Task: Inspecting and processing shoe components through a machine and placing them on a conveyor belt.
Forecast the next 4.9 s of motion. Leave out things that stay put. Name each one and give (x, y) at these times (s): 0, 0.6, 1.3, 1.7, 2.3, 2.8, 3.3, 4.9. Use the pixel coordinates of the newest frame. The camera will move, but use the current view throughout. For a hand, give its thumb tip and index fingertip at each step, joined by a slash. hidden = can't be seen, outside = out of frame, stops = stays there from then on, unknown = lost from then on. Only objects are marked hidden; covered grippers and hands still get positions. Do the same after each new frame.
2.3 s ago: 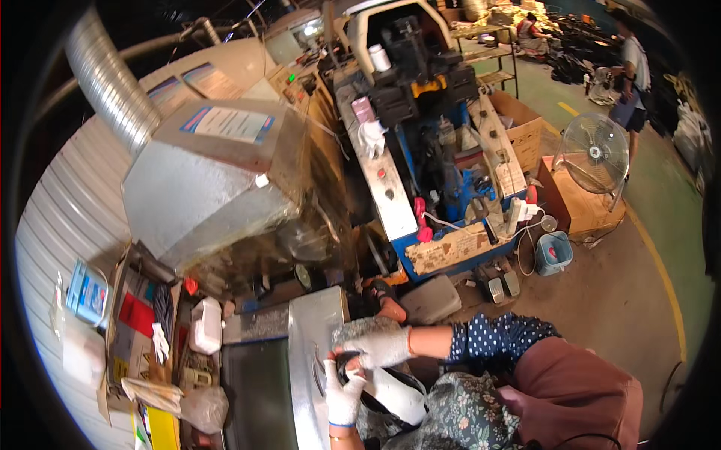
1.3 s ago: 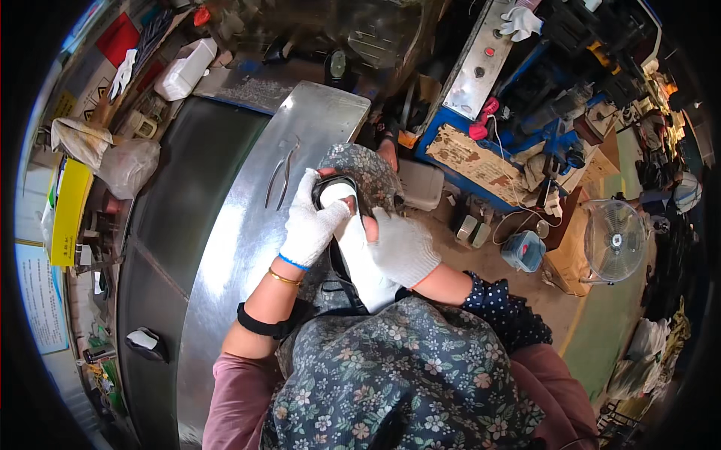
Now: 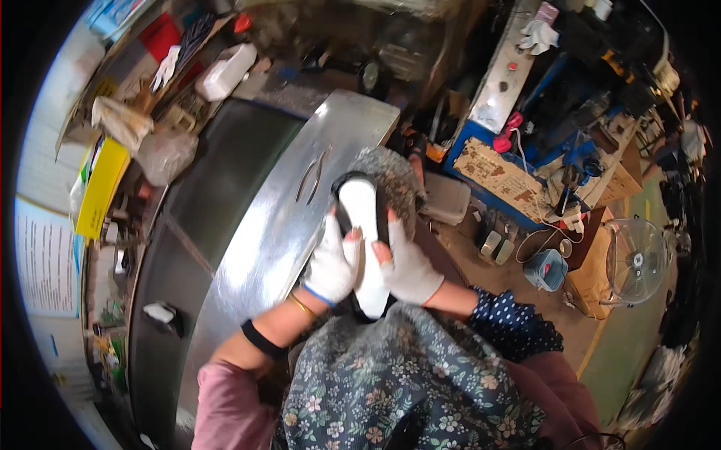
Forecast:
black shoe on a last with white insole: (363, 242) (352, 236) (371, 230) (374, 229) (373, 233) (378, 212) (615, 92) (607, 68)
left hand: (351, 232)/(335, 215) (314, 164)/(339, 164) (365, 194)/(369, 182) (369, 197)/(365, 180) (383, 219)/(361, 172) (368, 196)/(354, 177) (377, 262)/(375, 246) (187, 277)/(185, 285)
right hand: (375, 245)/(393, 207) (359, 244)/(373, 210) (373, 182)/(360, 184) (375, 173)/(366, 184) (384, 179)/(374, 169) (379, 272)/(398, 223) (597, 147)/(616, 126) (609, 84)/(616, 61)

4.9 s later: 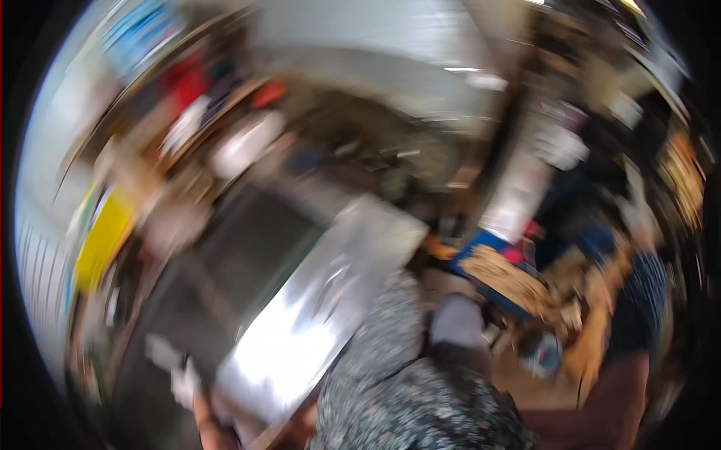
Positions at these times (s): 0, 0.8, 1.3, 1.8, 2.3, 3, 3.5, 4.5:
black shoe on a last with white insole: (625, 186) (640, 204) stops
black shoe on a last with white insole: (164, 354) (302, 355) (410, 364) (413, 371) (410, 365) (398, 373) (392, 356) (335, 322)
left hand: (192, 357)/(187, 361) (244, 341)/(240, 314) (396, 323)/(390, 313) (383, 324)/(377, 305) (391, 335)/(370, 308) (388, 341)/(386, 320) (366, 326)/(387, 318) (329, 346)/(327, 331)
right hand: (622, 196)/(632, 170) (341, 344)/(334, 302) (414, 332)/(423, 311) (393, 324)/(395, 317) (386, 326)/(381, 312) (401, 355)/(409, 357) (399, 361)/(408, 337) (433, 301)/(429, 283)

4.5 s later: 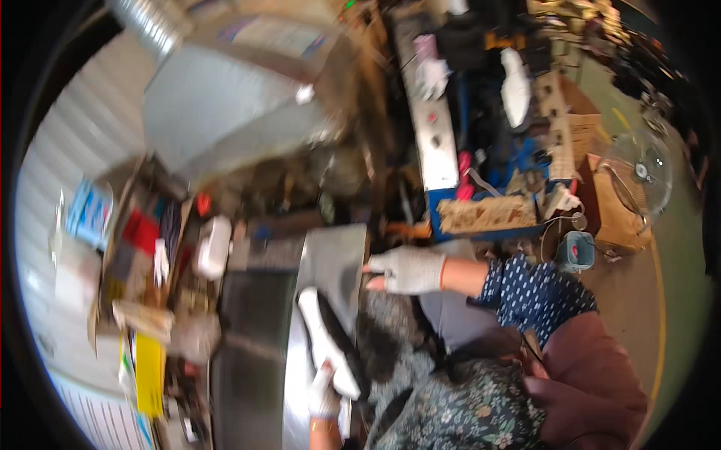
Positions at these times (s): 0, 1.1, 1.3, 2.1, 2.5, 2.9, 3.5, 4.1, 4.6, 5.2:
black shoe on a last with white insole: (515, 90) (412, 376) (413, 415) (424, 350) (405, 341) (447, 326) (390, 216) (329, 205) stops
black shoe on a last with white insole: (329, 341) (327, 361) (327, 361) (327, 361) (327, 361) (327, 361) (316, 346) (313, 330) (514, 83) (523, 76)
left hand: (334, 361)/(331, 352) (387, 367)/(395, 347) (419, 426)/(386, 371) (403, 317)/(410, 288) (378, 303)/(395, 295) (432, 328)/(425, 306) (334, 358)/(300, 354) (301, 340)/(312, 327) (383, 358)/(383, 345) (398, 355)/(400, 344)
right hand: (375, 282)/(373, 269) (438, 375)/(390, 329) (441, 445)/(386, 384) (417, 309)/(402, 298) (397, 331)/(386, 296) (457, 296)/(437, 290) (408, 219)/(413, 202) (331, 330)/(318, 299) (522, 111)/(518, 81) (517, 110)/(518, 79)

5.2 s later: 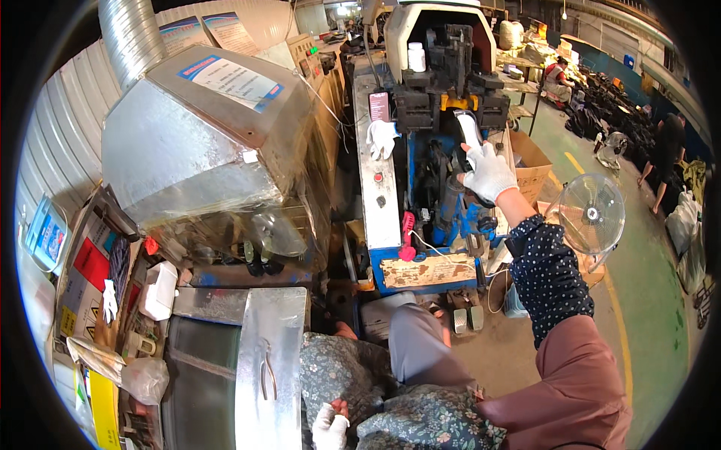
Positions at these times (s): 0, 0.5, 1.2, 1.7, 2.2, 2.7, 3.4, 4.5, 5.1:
black shoe on a last with white insole: (472, 144) (463, 127) hidden hidden (475, 125) stops
black shoe on a last with white insole: hidden hidden outside outside (265, 419) (353, 414) (346, 405) (314, 406) (278, 395)
left hand: (342, 414)/(343, 403) (316, 415)/(310, 407) outside outside (281, 447)/(314, 434) (330, 391)/(311, 376) (330, 381)/(319, 369) (310, 400)/(294, 400) (288, 422)/(295, 414)
right hand: (464, 177)/(468, 145) (457, 150)/(460, 126) (419, 296)/(417, 287) (433, 325)/(438, 327) (270, 381)/(252, 352) (319, 382)/(305, 370) (353, 384)/(364, 381) (320, 398)/(322, 372) (302, 356)/(300, 343)

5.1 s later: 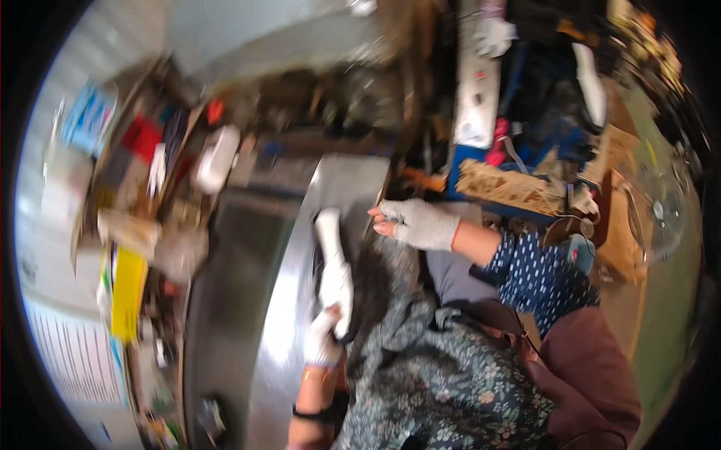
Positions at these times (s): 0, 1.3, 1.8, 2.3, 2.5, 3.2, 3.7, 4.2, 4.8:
black shoe on a last with white insole: (587, 84) (418, 338) (319, 161) (293, 139) (293, 139) (293, 139) (293, 139) (293, 139) hidden
black shoe on a last with white insole: (332, 273) (318, 282) (317, 268) (360, 249) (517, 119) (586, 73) (583, 59) hidden hidden
black shoe on a last with white insole: (212, 418) (212, 418) (212, 418) (212, 418) (212, 418) (212, 418) (212, 418) (212, 418) (210, 396)
left hand: (333, 308)/(341, 300) (383, 325)/(368, 301) (340, 302)/(310, 291) (348, 277)/(341, 257) (408, 327)/(402, 289) (389, 314)/(390, 299) (366, 306)/(366, 299) (255, 403)/(249, 411) (217, 395)/(223, 399)
right hand: (379, 228)/(376, 216) (442, 326)/(417, 316) (327, 156)/(331, 144) (391, 267)/(376, 232) (537, 163)/(537, 113) (580, 102)/(585, 76) (581, 83)/(584, 58) unknown

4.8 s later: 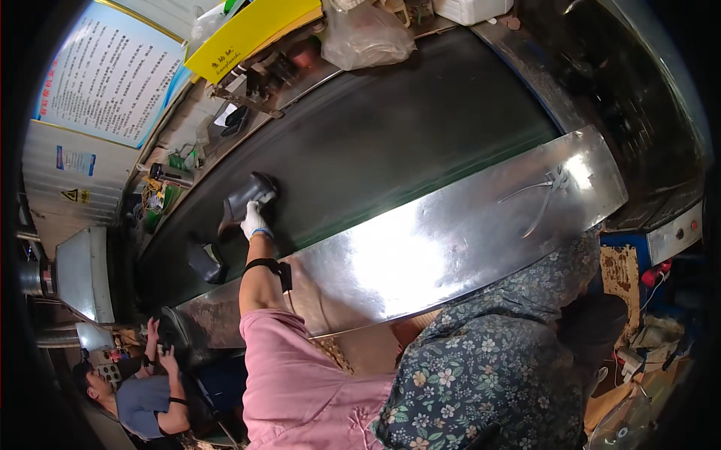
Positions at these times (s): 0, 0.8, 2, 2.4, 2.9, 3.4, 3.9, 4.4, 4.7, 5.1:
black shoe on a last with white insole: (248, 200) (398, 213) (587, 340) (581, 327) (571, 323) (565, 297) (584, 298) (496, 229) (510, 246) (567, 290)
left hand: (255, 203)/(254, 208) (341, 259)/(365, 247) (581, 283)/(588, 261) (573, 278)/(579, 258) (567, 266)/(576, 246) (562, 256)/(544, 248) (548, 337)/(548, 285) (485, 292)/(490, 279) (530, 317)/(541, 299) (639, 275)/(636, 254)
right hand: (589, 372)/(592, 366) (630, 284)/(636, 270) (586, 313)/(571, 312) (566, 302)/(565, 303) (555, 329)/(563, 313) (555, 298)/(577, 279) (580, 302)/(580, 280) unknown

